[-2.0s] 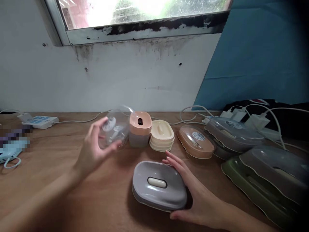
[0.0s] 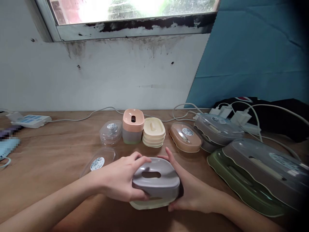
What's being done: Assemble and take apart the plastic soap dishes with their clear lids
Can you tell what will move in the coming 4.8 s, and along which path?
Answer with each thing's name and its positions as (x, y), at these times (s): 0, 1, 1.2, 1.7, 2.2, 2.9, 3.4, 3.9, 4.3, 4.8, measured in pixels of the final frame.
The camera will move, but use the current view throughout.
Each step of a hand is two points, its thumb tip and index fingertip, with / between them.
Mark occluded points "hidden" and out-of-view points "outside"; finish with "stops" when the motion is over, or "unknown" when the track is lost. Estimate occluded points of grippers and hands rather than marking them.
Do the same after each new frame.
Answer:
gray slotted soap dish insert: (155, 179) (137, 111) (137, 112) (137, 110) (137, 112) (137, 112) (135, 113) stops
cream soap dish base: (151, 203) (147, 192) (147, 192) (147, 193) (148, 191) (153, 176) (154, 122) stops
clear soap dish lid: (185, 134) (185, 134) (185, 134) (185, 134) (185, 134) (185, 134) (185, 134) (177, 127) (185, 165) (150, 186)
pink slotted soap dish insert: (185, 139) (185, 139) (185, 139) (185, 139) (185, 139) (185, 139) (185, 139) (176, 133) (182, 171) (148, 193)
cream soap dish base: hidden hidden hidden hidden hidden hidden hidden hidden (186, 169) (142, 185)
left hand: (145, 200)/(155, 164) (146, 118)/(134, 115) (142, 122)/(138, 117) (142, 119)/(137, 118) (142, 120)/(138, 116) (142, 122)/(138, 113) (135, 122)/(135, 116) (134, 121)/(134, 116) (152, 158)/(157, 140) (130, 215)/(148, 175)
right hand: (169, 211)/(168, 147) (169, 210)/(151, 171) (171, 210)/(151, 169) (169, 212)/(152, 166) (167, 212)/(150, 165) (171, 198)/(157, 160) (153, 126)/(164, 116) (169, 130)/(178, 123) (184, 183)/(180, 160) (154, 148)/(165, 130)

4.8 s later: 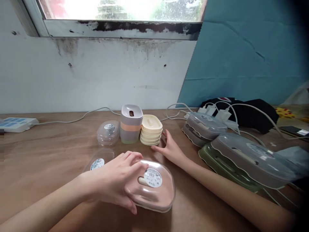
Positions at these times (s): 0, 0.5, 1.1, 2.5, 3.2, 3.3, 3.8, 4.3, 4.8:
cream soap dish base: (152, 123) (152, 123) (154, 123) (174, 125) stops
stack of cream soap dish bases: (151, 135) (152, 135) (153, 135) (172, 135) stops
clear soap dish lid: (152, 182) (148, 182) (148, 182) (153, 181) (105, 164) (106, 164) (102, 164) stops
pink slotted soap dish insert: (151, 188) (147, 187) (147, 187) (154, 189) (148, 177) (150, 175) (162, 153) (152, 142) (150, 137)
cream soap dish base: (144, 182) (141, 181) (141, 181) (152, 205) (147, 176) (148, 173) (154, 183) (154, 184) (159, 188)
left hand: (136, 210)/(150, 171) (157, 148)/(155, 138) (158, 146)/(154, 133) (142, 212)/(158, 162) (114, 164)/(98, 149) (114, 165)/(99, 149) (147, 182)/(144, 155) (155, 211)/(149, 177) (151, 211)/(151, 187)
right hand: (152, 146)/(161, 128) (152, 146)/(157, 126) (153, 137)/(166, 118) (164, 210)/(156, 153) (165, 197)/(150, 160) (167, 196)/(150, 169) (166, 171)/(164, 161) (148, 154)/(154, 148) (164, 210)/(147, 165)

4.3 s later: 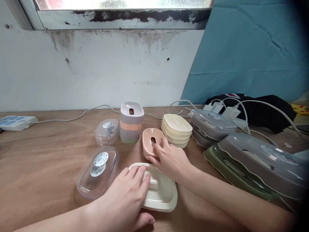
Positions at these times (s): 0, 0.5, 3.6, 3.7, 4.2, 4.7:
cream soap dish base: (177, 124) (177, 124) (177, 124) (177, 124) (177, 124) (153, 119)
pink slotted soap dish insert: (153, 142) (151, 136) stops
cream soap dish base: (154, 188) (160, 193) (182, 119) (186, 120) (175, 128) (179, 129)
left hand: (155, 219)/(150, 180) (151, 218)/(152, 192) (157, 213)/(170, 198) (157, 213)/(171, 198) (160, 184)/(170, 168) (167, 194)/(172, 178)
right hand: (149, 155)/(155, 149) (166, 218)/(148, 168) (183, 123)/(185, 122) (183, 125)/(188, 124) (176, 128)/(180, 120) (161, 121)/(157, 120)

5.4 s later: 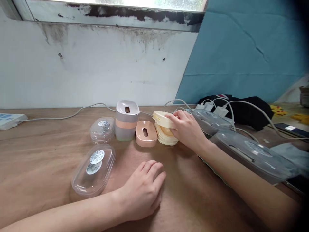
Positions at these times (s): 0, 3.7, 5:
clear soap dish lid: (251, 151) (215, 169) (98, 157)
gray slotted soap dish insert: (249, 157) (209, 178) (140, 194)
cream soap dish base: hidden (199, 169) (138, 201)
left hand: (161, 189)/(165, 177) (126, 193)/(133, 154) (109, 167)/(90, 142)
right hand: (174, 126)/(166, 119) (196, 202)/(183, 154) (148, 226)/(134, 191)

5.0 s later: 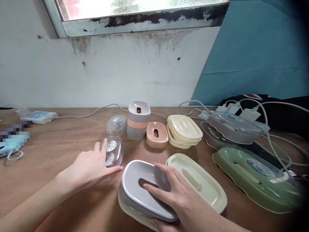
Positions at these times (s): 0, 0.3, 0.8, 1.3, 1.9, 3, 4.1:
gray slotted soap dish insert: (147, 190) (168, 154) (171, 152) (166, 134) (157, 128) (161, 127) (161, 127)
cream soap dish base: (133, 211) (133, 211) (133, 211) (133, 211) (133, 211) (235, 175) (184, 126)
left hand: (120, 162)/(105, 138) (134, 159)/(128, 133) (156, 145)/(160, 145) (143, 148)/(154, 133) (137, 162)/(148, 146) (201, 176)/(220, 140) (184, 142)/(187, 132)
right hand: (154, 222)/(142, 187) (165, 170)/(167, 162) (179, 175)/(168, 156) (170, 152)/(165, 139) (164, 139)/(160, 132) (274, 193)/(244, 173) (200, 135)/(205, 133)

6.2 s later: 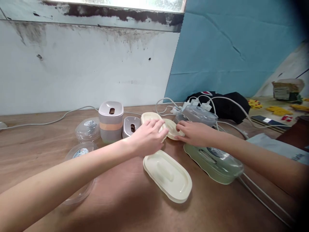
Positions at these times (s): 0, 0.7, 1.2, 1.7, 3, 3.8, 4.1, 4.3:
cream soap dish base: (168, 175) (202, 135) (170, 124) (170, 123) (171, 126) stops
green soap dish: (212, 164) (212, 164) (212, 164) (212, 164) (204, 160) (133, 177) (131, 173) (131, 172)
clear soap dish lid: (216, 157) (216, 157) (216, 157) (216, 157) (205, 154) (126, 170) (76, 125) (63, 121)
left hand: (161, 144)/(164, 134) (131, 185)/(145, 159) (110, 196)/(124, 173) (119, 211)/(127, 179) (117, 204)/(133, 190) (125, 195)/(134, 154) (93, 144)/(90, 108) (72, 125)/(62, 112)
right hand: (175, 139)/(178, 136) (201, 146)/(193, 132) (171, 139)/(171, 129) (171, 135)/(172, 129) (192, 152)/(196, 133) (141, 195)/(142, 140) (142, 192)/(136, 150) (141, 193)/(133, 156)

